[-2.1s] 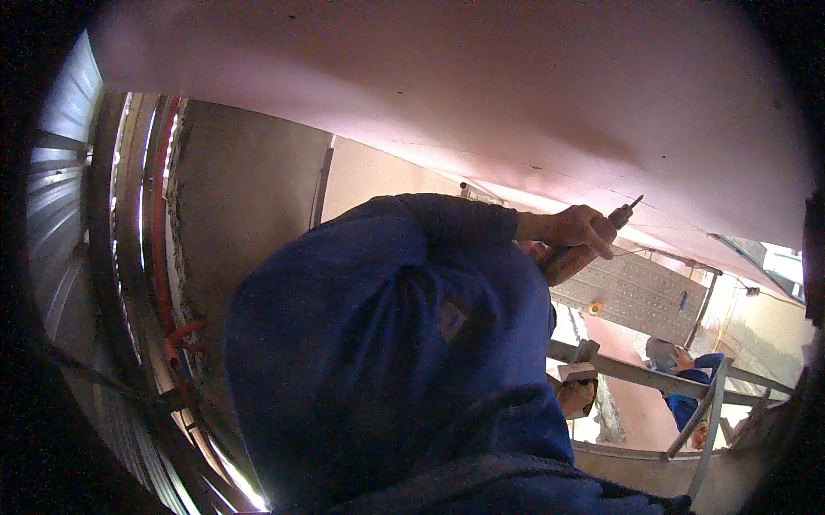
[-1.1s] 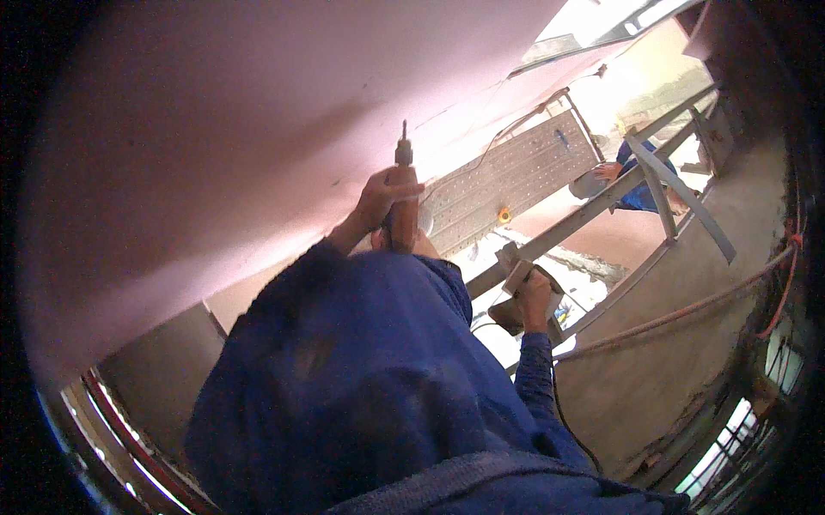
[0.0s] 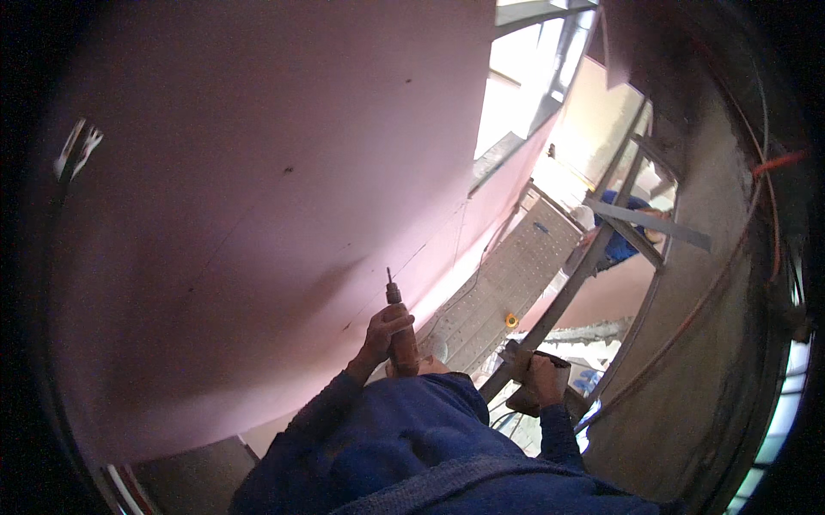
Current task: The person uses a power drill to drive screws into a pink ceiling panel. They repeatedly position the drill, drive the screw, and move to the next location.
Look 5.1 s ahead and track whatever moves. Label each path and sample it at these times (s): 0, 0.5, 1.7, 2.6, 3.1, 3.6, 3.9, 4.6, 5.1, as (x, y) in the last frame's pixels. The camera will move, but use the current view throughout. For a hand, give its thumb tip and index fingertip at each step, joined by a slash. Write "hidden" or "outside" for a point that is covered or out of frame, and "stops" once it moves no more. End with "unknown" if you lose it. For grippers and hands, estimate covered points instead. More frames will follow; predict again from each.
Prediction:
orange power drill: (402, 339) (409, 335) (407, 332) (388, 340) (382, 344) (362, 353) (352, 358) (310, 404) (281, 421)
handful of black screws: hidden hidden hidden (416, 309) (379, 321) hidden hidden hidden hidden
left hand: (410, 317)/(405, 313) (421, 318)/(411, 316) (404, 298)/(415, 313) (373, 302)/(409, 302) (394, 331)/(400, 320) (369, 342)/(375, 333) (355, 348)/(349, 337) (278, 402)/(282, 395) (252, 425)/(253, 407)
right hand: (527, 361)/(529, 364) (527, 364)/(534, 363) (551, 365)/(555, 361) (418, 313)/(420, 304) (376, 318)/(383, 311) (343, 333)/(340, 328) (326, 349)/(322, 341) (286, 400)/(273, 397) (311, 429)/(267, 401)

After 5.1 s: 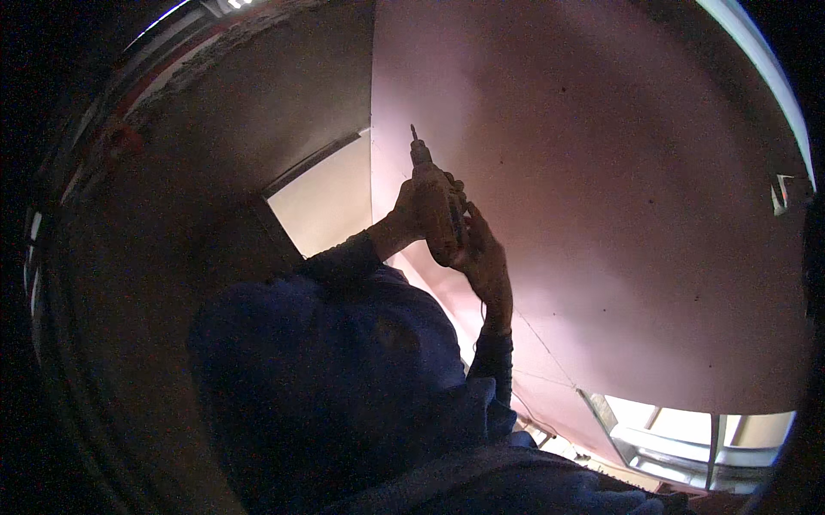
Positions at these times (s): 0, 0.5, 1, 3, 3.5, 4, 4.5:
orange power drill: (440, 210) (453, 189) (458, 184) (401, 126) (412, 103) (410, 95) (402, 88)
black screw: hidden hidden hidden (434, 31) (456, 19) (456, 20) (436, 9)
left hand: (428, 170)/(450, 177) (434, 145)/(450, 148) (411, 115)/(422, 117) (428, 38)/(438, 44) (452, 23)/(461, 34) (450, 23)/(461, 31) (385, 51)/(424, 61)
right hand: (440, 249)/(468, 202) (427, 234)/(471, 192) (433, 224)/(458, 197) (375, 175)/(434, 125) (381, 146)/(441, 99) (378, 136)/(439, 89) (368, 127)/(435, 82)

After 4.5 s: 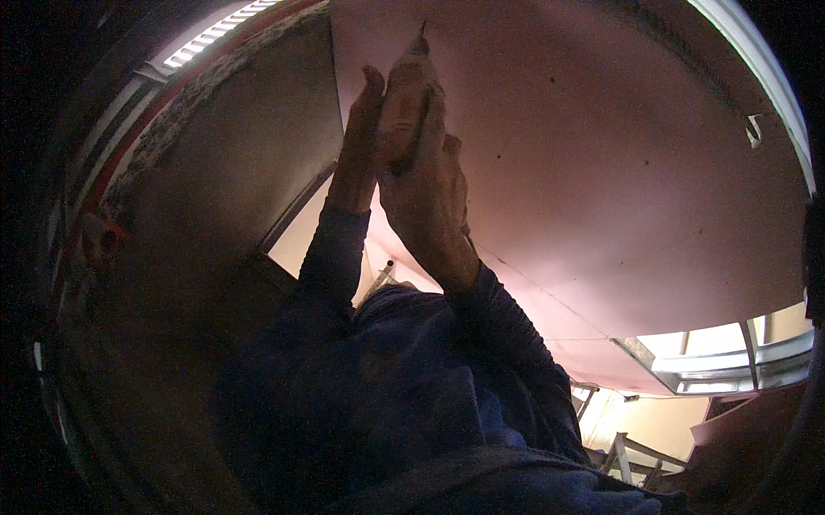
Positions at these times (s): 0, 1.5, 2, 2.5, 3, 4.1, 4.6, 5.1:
orange power drill: (405, 113) (388, 114) (387, 113) (387, 111) (385, 107) (377, 102) (371, 97) (368, 99)
left hand: (379, 78)/(414, 79) (389, 97)/(381, 59) (395, 95)/(383, 61) (375, 87)/(379, 59) (369, 82)/(379, 52) (363, 83)/(371, 52) (358, 76)/(371, 54) (357, 70)/(378, 56)
right hand: (380, 161)/(440, 102) (379, 187)/(407, 171) (378, 187)/(406, 169) (374, 182)/(406, 166) (373, 182)/(404, 163) (383, 176)/(395, 162) (364, 173)/(385, 156) (361, 172)/(378, 157)

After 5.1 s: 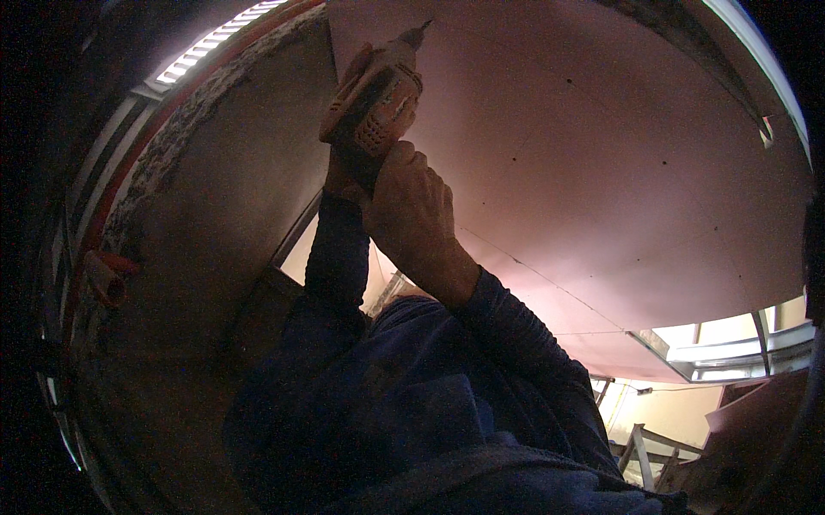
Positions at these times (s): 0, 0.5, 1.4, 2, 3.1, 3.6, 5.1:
orange power drill: (380, 107) (383, 107) (383, 106) (382, 106) (387, 101) (391, 98) (458, 147)
left hand: (366, 77)/(385, 61) (363, 80)/(372, 57) (369, 77)/(384, 54) (367, 80)/(381, 56) (365, 75)/(385, 55) (368, 75)/(376, 48) (419, 54)/(413, 40)
right hand: (380, 186)/(396, 170) (380, 187)/(400, 168) (366, 187)/(400, 166) (362, 188)/(399, 164) (363, 182)/(403, 159) (374, 180)/(408, 156) (448, 224)/(463, 201)

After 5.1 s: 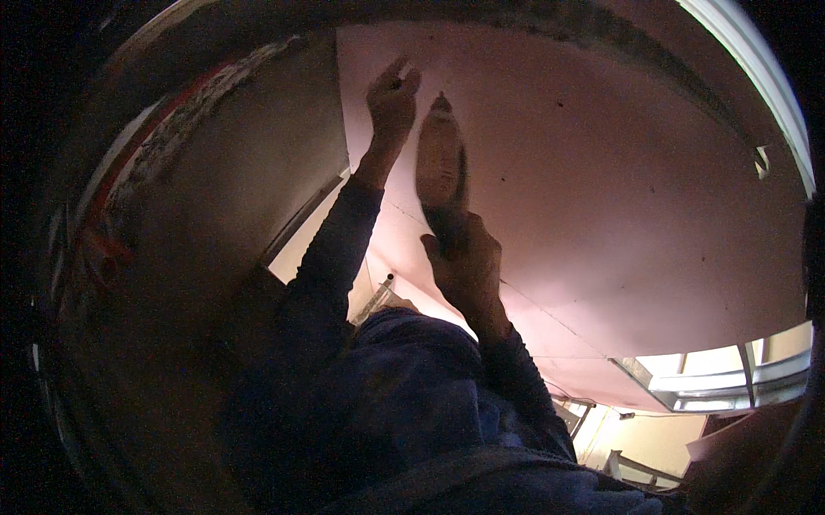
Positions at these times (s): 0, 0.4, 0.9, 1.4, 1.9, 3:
orange power drill: (441, 167) (481, 187) (474, 209) (452, 213) (445, 211) (445, 207)
handful of black screws: hidden hidden (393, 212) (367, 186) (361, 172) (339, 151)
left hand: (414, 71)/(409, 55) (446, 66)/(436, 41) (399, 191)/(395, 200) (370, 160)/(376, 161) (364, 149)/(371, 147) (354, 160)/(351, 163)
right hand: (425, 242)/(442, 221) (451, 259)/(479, 240) (456, 276)/(469, 264) (445, 277)/(452, 269) (442, 280)/(449, 270) (457, 270)/(452, 254)

